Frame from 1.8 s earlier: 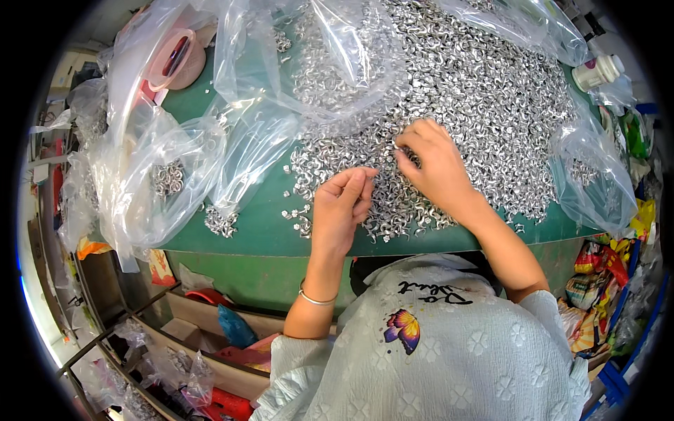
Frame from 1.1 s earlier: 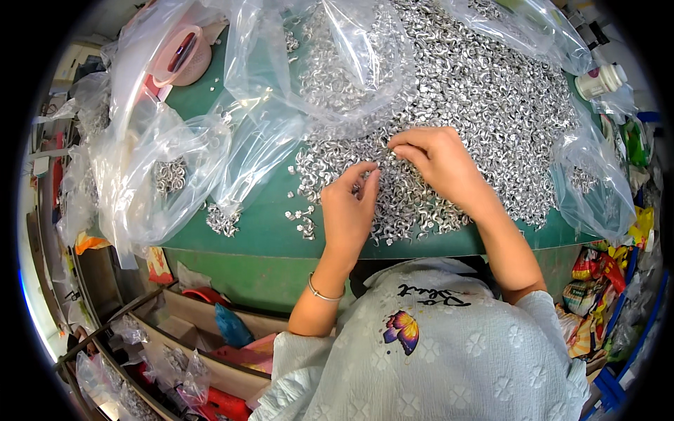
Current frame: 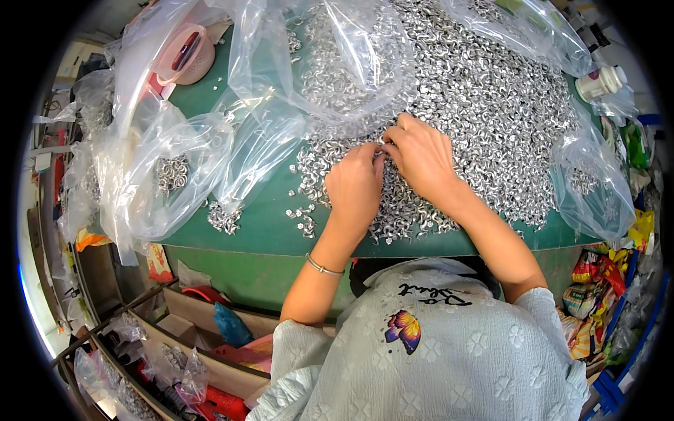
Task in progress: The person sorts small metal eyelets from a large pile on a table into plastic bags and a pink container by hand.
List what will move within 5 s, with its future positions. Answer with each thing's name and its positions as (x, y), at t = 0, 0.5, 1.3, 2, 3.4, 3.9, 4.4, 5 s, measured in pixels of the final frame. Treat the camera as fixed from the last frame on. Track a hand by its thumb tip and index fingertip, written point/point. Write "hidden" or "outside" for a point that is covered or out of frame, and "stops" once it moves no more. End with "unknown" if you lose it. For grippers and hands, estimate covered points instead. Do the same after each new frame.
handful of silver metal eyelets: hidden (342, 207) hidden hidden (389, 226) (395, 231) (403, 232) (430, 252)
left hand: (381, 158)/(375, 148) (357, 177)/(361, 171) (387, 152)/(387, 144) (396, 156)/(396, 152) (396, 196)/(412, 204) (405, 202)/(420, 205) (410, 201)/(430, 206) (443, 217)/(458, 228)
right hand: (389, 145)/(392, 139) (447, 127)/(435, 141) (462, 134)/(446, 141) (437, 168)/(435, 161) (461, 170)/(461, 175) (438, 187)/(443, 181) (481, 153)/(482, 179) (469, 262)/(464, 259)

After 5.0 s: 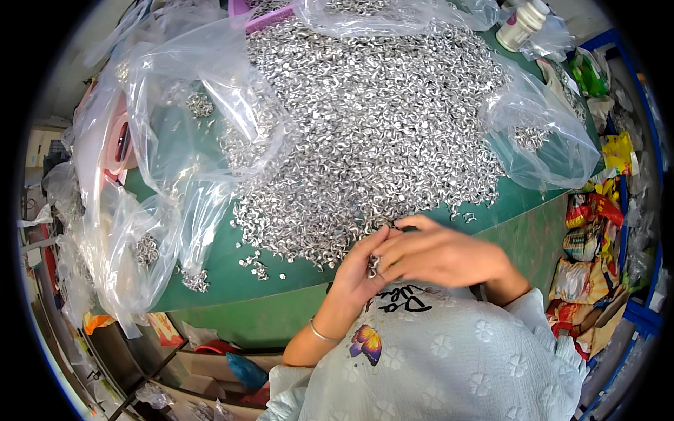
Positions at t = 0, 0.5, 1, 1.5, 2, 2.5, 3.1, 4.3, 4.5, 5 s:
handful of silver metal eyelets: (374, 264) (381, 264) (373, 256) (377, 263) (374, 264) hidden hidden (384, 249) (390, 243) (389, 253)
small bunch of silver metal eyelets: hidden hidden hidden hidden hidden (467, 189) hidden (474, 184) (468, 187) (453, 196)
left hand: (377, 227)/(396, 233) (376, 230)/(395, 245) (368, 220)/(380, 220) (385, 235)/(396, 229) (377, 231)/(389, 237) (384, 218)/(379, 209) (380, 220)/(375, 211) (383, 210)/(395, 228) (384, 206)/(401, 221) (399, 226)/(408, 222)
right hand: (407, 267)/(400, 265) (425, 194)/(426, 187) (426, 194)/(425, 183) (450, 198)/(441, 199) (428, 213)/(429, 209) (453, 188)/(453, 180) (454, 182)/(453, 179) (464, 183)/(464, 175) (452, 183)/(452, 174) (443, 193)/(445, 185)

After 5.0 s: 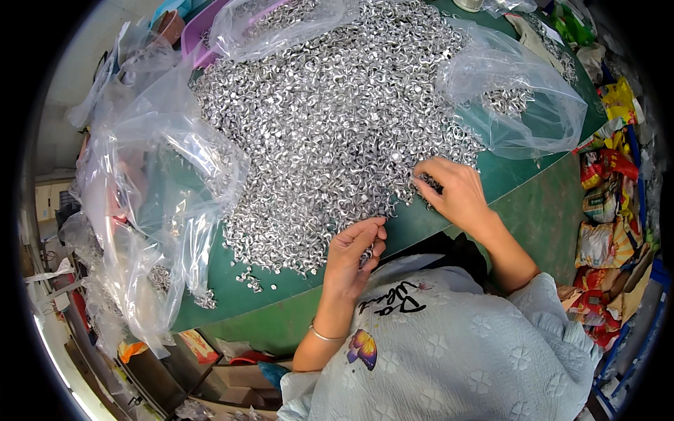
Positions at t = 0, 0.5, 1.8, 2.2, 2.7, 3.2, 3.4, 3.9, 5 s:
handful of silver metal eyelets: (366, 254) (365, 256) (339, 236) (337, 238) (334, 237) (327, 237) (324, 237) (317, 238) (313, 243)
small bunch of silver metal eyelets: (430, 183) (406, 177) (427, 173) (428, 161) (428, 146) (391, 195) (388, 195) (395, 195) hidden
left hand: (373, 225)/(383, 219) (366, 222)/(382, 231) (353, 217)/(353, 212) (350, 221)/(349, 215) (348, 218)/(345, 211) (354, 204)/(346, 195) (349, 210)/(344, 203) (327, 219)/(323, 213) (309, 216)/(319, 217)
right hand: (418, 182)/(418, 173) (398, 172)/(398, 168) (431, 157)/(425, 164) (422, 135)/(424, 152) (400, 147)/(397, 146) (381, 196)/(387, 189) (380, 196)/(388, 190) (386, 195)/(390, 187) (373, 173)/(360, 164)

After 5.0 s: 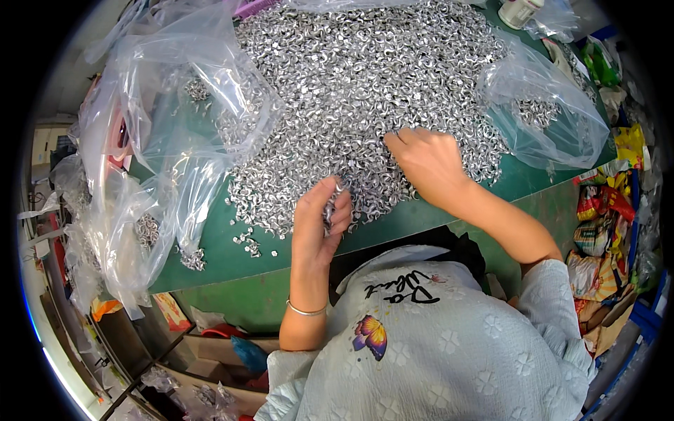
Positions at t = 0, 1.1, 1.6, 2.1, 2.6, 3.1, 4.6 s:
handful of silver metal eyelets: (330, 210) hidden (350, 183) (377, 185) (452, 165) hidden hidden
left hand: (331, 181)/(340, 185) (371, 148)/(369, 141) (361, 150)/(366, 156) (357, 151)/(377, 151) (456, 137)/(468, 140) (531, 132)/(530, 115) (310, 204)/(301, 189)
right hand: (401, 152)/(390, 140) (417, 116)/(404, 124) (406, 128)/(386, 135) (393, 153)/(372, 151) (533, 182)/(532, 155) (535, 169)/(538, 145) (325, 206)/(309, 182)

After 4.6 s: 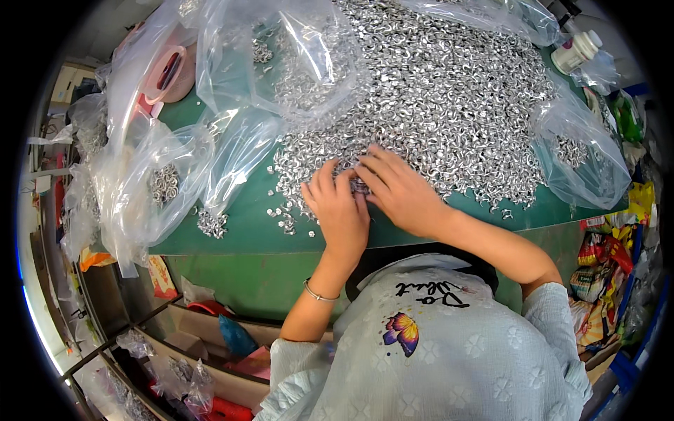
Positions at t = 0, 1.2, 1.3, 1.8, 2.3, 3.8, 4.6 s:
left hand: (357, 191)/(354, 173) (376, 218)/(390, 202) (382, 219)/(395, 201) (385, 223)/(391, 208) (392, 231)/(392, 219) (350, 208)/(351, 195) (349, 231)/(356, 222)
right hand: (374, 196)/(364, 169) (469, 189)/(470, 181) (461, 188)/(461, 178) (429, 189)/(430, 180) (429, 188)/(435, 188) (441, 184)/(441, 179) (433, 188)/(442, 186)

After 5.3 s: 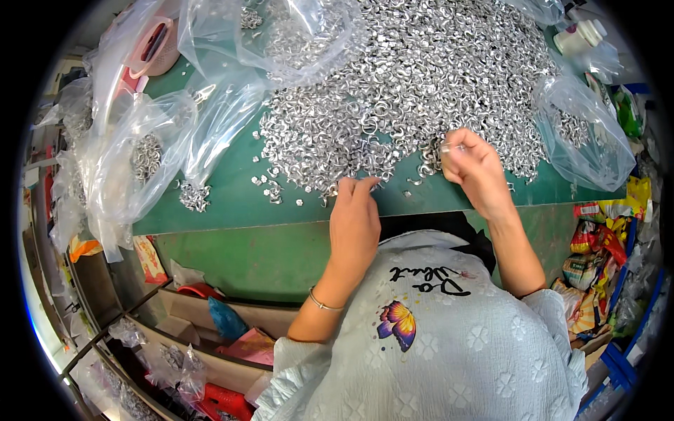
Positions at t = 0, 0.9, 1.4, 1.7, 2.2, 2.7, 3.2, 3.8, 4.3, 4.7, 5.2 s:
few silver metal eyelets: (451, 151) (466, 152) (440, 151) (443, 142) (449, 124) (441, 125) (433, 126) (421, 119) (410, 113) hidden hidden
few silver metal eyelets: hidden (365, 178) (357, 165) (353, 158) (357, 178) (351, 114) (319, 138) (323, 160) (316, 153) (310, 148) (303, 142)
left hand: (376, 193)/(373, 181) (360, 164)/(367, 158) (392, 161)/(386, 151) (374, 152)/(372, 149) (357, 152)/(371, 147) (356, 116)/(348, 108) (334, 135)/(323, 128) (336, 159)/(328, 145) (341, 148)/(337, 133) (322, 162)/(315, 148) (311, 144)/(302, 128)
right hand: (441, 155)/(441, 160) (463, 141)/(451, 147) (417, 148)/(415, 139) (404, 143)/(399, 135) (462, 102)/(451, 114) (366, 129)/(374, 118) (423, 112)/(410, 110) (374, 133)/(376, 134) (380, 110)/(379, 122) (385, 142)/(392, 138) (361, 144)/(359, 137)

